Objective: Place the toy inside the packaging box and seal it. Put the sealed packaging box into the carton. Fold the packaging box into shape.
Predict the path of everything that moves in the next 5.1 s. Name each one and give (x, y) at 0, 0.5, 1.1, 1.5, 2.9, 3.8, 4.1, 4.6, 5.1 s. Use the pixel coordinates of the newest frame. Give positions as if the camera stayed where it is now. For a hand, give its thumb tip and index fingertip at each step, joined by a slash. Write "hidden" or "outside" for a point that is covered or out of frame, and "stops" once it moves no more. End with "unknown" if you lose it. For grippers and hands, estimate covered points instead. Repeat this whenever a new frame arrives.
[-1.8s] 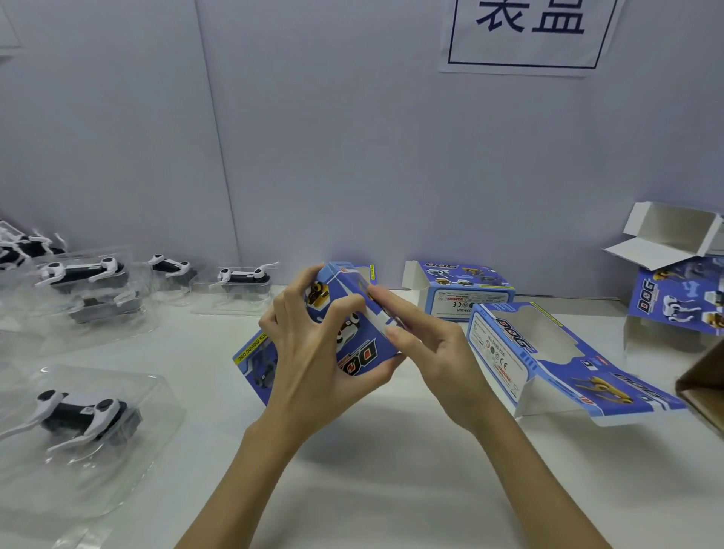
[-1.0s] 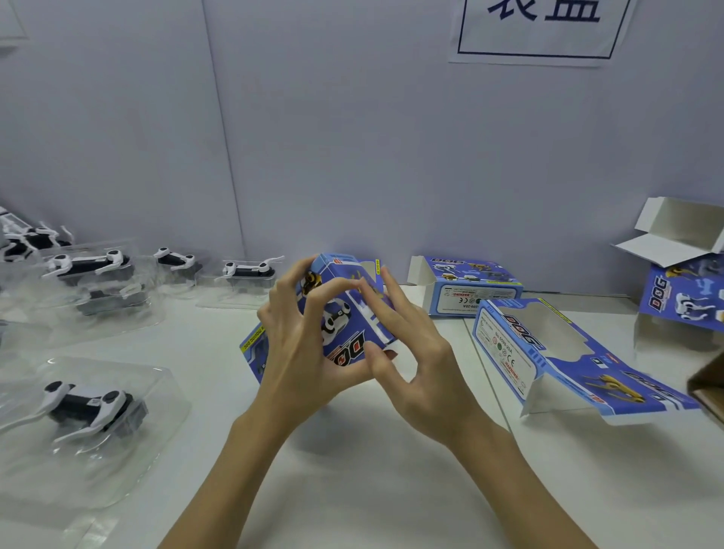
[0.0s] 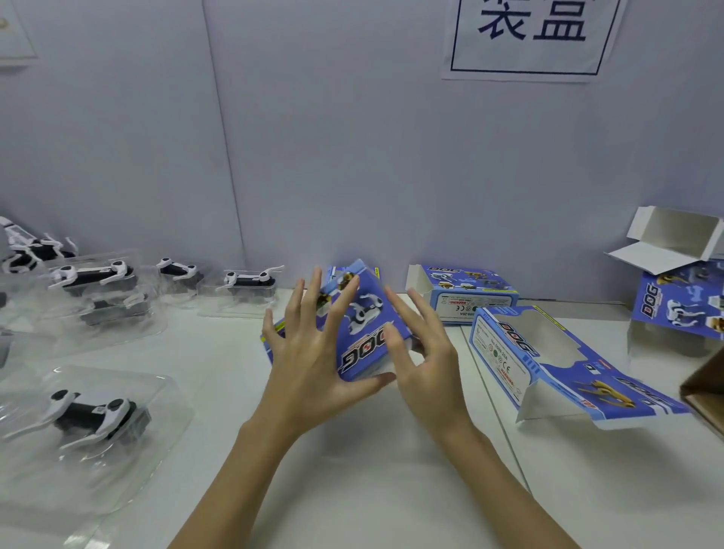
blue DOG toy box: (337, 325) (344, 353) (393, 332) (363, 333) hidden hidden hidden hidden hidden
blue DOG toy box: (549, 362) (549, 362) (549, 362) (549, 362) (548, 364) (363, 321) (398, 325) (387, 362) (390, 373)
left hand: (391, 368)/(354, 281) (338, 347)/(329, 312) (356, 339)/(337, 292) (330, 319)/(328, 304) (296, 307)/(328, 327) (323, 318)/(350, 325) (370, 337)/(359, 307) (356, 341)/(340, 293) (347, 315)/(355, 312)
right hand: (389, 325)/(390, 287) (371, 374)/(385, 293) (444, 302)/(433, 315) (422, 314)/(415, 327) (505, 372)/(520, 327) (417, 330)/(390, 305) (424, 304)/(449, 260) (394, 331)/(421, 280) (416, 311)/(414, 292)

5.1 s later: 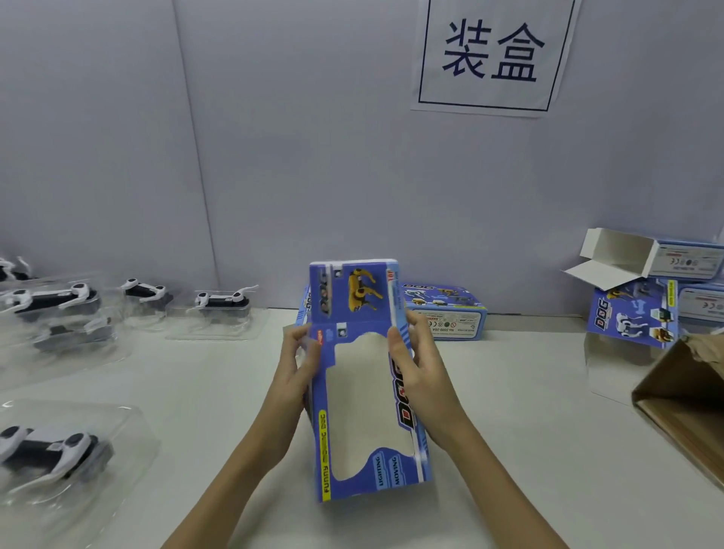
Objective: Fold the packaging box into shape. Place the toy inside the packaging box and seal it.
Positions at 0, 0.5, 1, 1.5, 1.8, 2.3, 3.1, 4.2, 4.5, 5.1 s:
blue DOG toy box: (365, 394) (363, 393) (360, 392) (359, 393) (360, 391) (353, 394) (319, 374) (296, 371) (289, 370) (257, 355)
toy robot dog in clear tray: (51, 456) (51, 456) (51, 456) (51, 456) (51, 456) (51, 456) (51, 456) (92, 414) (308, 285) (415, 346)
left hand: (323, 337)/(330, 333) (341, 349)/(332, 332) (320, 335)/(320, 326) (333, 345)/(326, 321) (334, 341)/(320, 311) (322, 344)/(327, 314) (372, 432)/(377, 397) unknown
right hand: (390, 331)/(388, 312) (405, 320)/(396, 319) (400, 324)/(399, 326) (400, 333)/(394, 317) (400, 335)/(405, 308) (382, 340)/(408, 303) (455, 323)/(450, 320) (104, 453)/(101, 397) (310, 326)/(318, 279) (400, 384)/(417, 337)

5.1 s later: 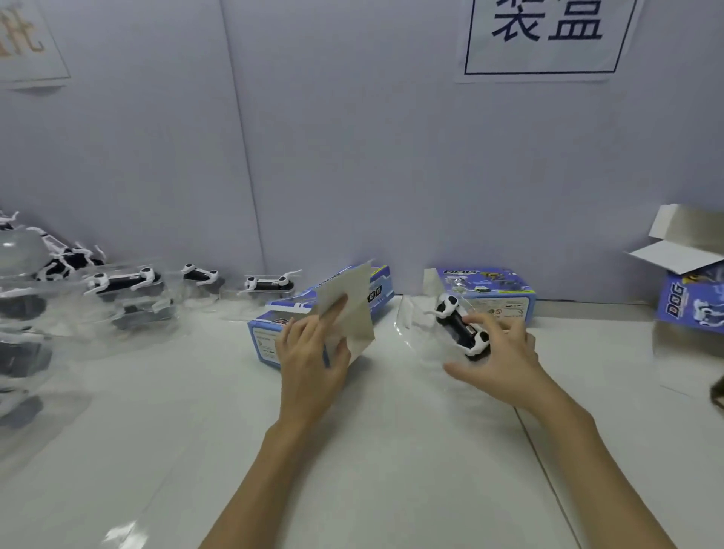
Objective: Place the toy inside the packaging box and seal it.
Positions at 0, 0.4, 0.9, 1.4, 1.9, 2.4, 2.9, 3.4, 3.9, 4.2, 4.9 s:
blue DOG toy box: (305, 334) (314, 334) (320, 338) (320, 339) (351, 350) (358, 350) (393, 329) (395, 370) (406, 379) (409, 376) (408, 373)
toy robot dog in clear tray: (460, 331) (452, 362) (445, 388) (431, 367) (415, 375) (400, 365) (400, 329) (403, 323) (405, 316) hidden hidden
left hand: (341, 340)/(339, 304) (356, 360)/(354, 306) (348, 375)/(347, 308) (347, 384)/(363, 318) (398, 388)/(397, 324) (382, 370)/(390, 315) (396, 361)/(367, 298) (366, 321)/(348, 293) (389, 330)/(380, 320) (390, 330)/(354, 291) (378, 322)/(370, 298)
right hand: (445, 368)/(462, 322) (445, 350)/(469, 359) (457, 400)/(444, 360) (437, 376)/(433, 332) (427, 357)/(436, 324) (421, 365)/(415, 344) (439, 310)/(453, 332) (421, 320)/(436, 272) (444, 309)/(436, 312) (463, 301)/(453, 282) (441, 308)/(434, 296)

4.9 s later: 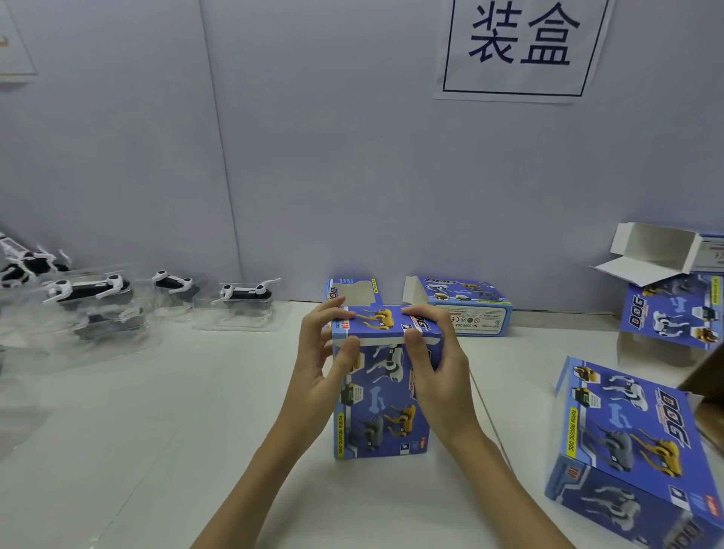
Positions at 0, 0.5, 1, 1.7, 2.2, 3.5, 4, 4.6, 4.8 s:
blue DOG toy box: (384, 385) (360, 344) (331, 363) (329, 367) (325, 365) (316, 354) (309, 350) (313, 347) (317, 348)
left hand: (354, 333)/(347, 308) (407, 395)/(334, 301) (382, 408)/(348, 309) (400, 403)/(365, 313) (394, 397)/(381, 328) (378, 373)/(361, 322) (373, 371)/(348, 327) (373, 371)/(339, 299) (374, 374)/(320, 295)
right hand: (416, 319)/(411, 307) (409, 324)/(422, 322) (394, 337)/(403, 338) (390, 341)/(391, 302) (384, 345)/(379, 303) (353, 363)/(371, 305) (372, 344)/(366, 306) (355, 361)/(365, 311) (349, 367)/(367, 311)

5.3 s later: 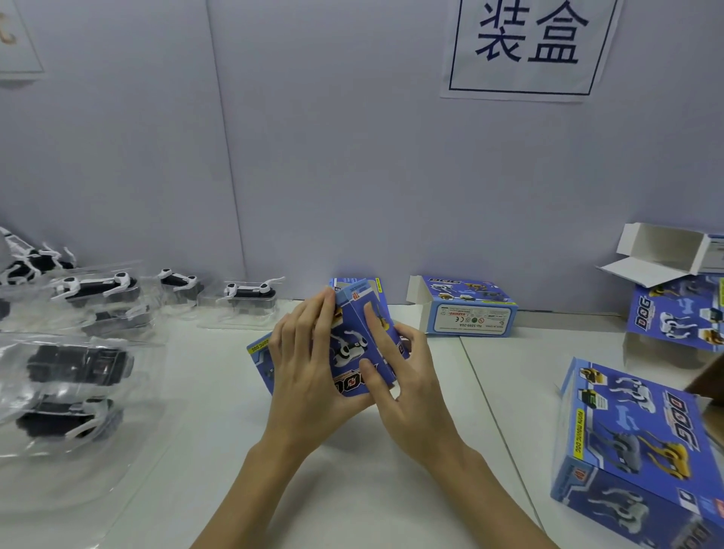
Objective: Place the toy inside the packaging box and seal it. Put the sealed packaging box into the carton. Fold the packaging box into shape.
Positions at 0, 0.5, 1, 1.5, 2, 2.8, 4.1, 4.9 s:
blue DOG toy box: (330, 345) (367, 326) (343, 344) (377, 347) (366, 323) outside hidden hidden
toy robot dog in clear tray: hidden hidden hidden (381, 339) (372, 313) hidden hidden hidden
blue DOG toy box: (640, 453) (640, 453) (640, 453) (640, 453) (640, 453) (640, 453) (491, 364) (446, 361)
left hand: (383, 372)/(329, 295) (371, 372)/(327, 308) (296, 313)/(292, 319) (339, 336)/(340, 323) (343, 334)/(323, 320) (309, 329)/(345, 345) (416, 413)/(386, 326) (428, 382)/(391, 318)
right hand: (362, 361)/(375, 310) (414, 327)/(432, 286) (364, 381)/(413, 293) (437, 317)/(416, 308) (429, 317)/(420, 338) outside (445, 329)/(437, 306) (466, 337)/(483, 329)

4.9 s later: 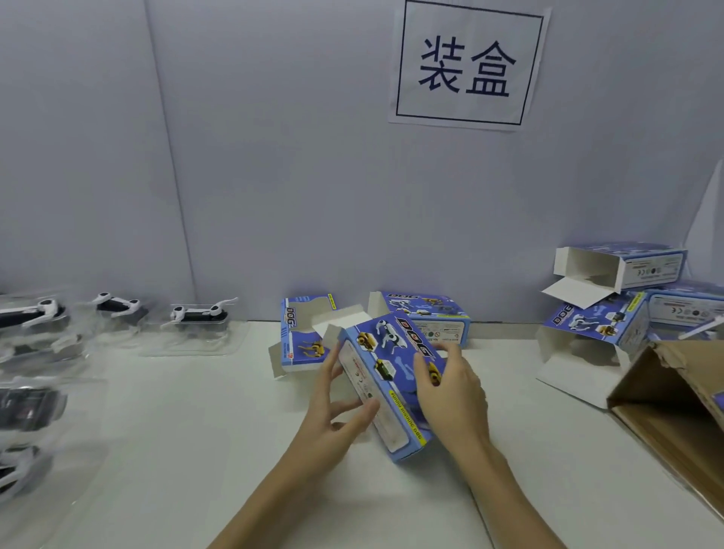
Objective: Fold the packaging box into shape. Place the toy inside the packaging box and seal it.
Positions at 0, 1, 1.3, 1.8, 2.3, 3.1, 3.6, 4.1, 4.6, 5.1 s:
blue DOG toy box: (396, 379) (358, 430) (359, 427) (357, 428) (286, 369) (302, 405) (293, 407) (284, 410) (237, 402) (243, 402)
toy robot dog in clear tray: (28, 408) (28, 408) (28, 408) (28, 408) (28, 408) (28, 408) (2, 404) (315, 285) (388, 350) (402, 404)
left hand: (378, 402)/(341, 339) (335, 375)/(329, 356) (339, 372)/(307, 330) (334, 375)/(299, 334) (320, 385)/(326, 359) (361, 437)/(371, 396) unknown
right hand: (416, 353)/(433, 345) (399, 347)/(387, 358) (401, 343)/(400, 321) (406, 356)/(407, 319) (395, 359)/(383, 346) (282, 366)/(273, 363) outside/(16, 382) (302, 302)/(321, 280) (383, 393)/(399, 357) (389, 407)/(407, 366)

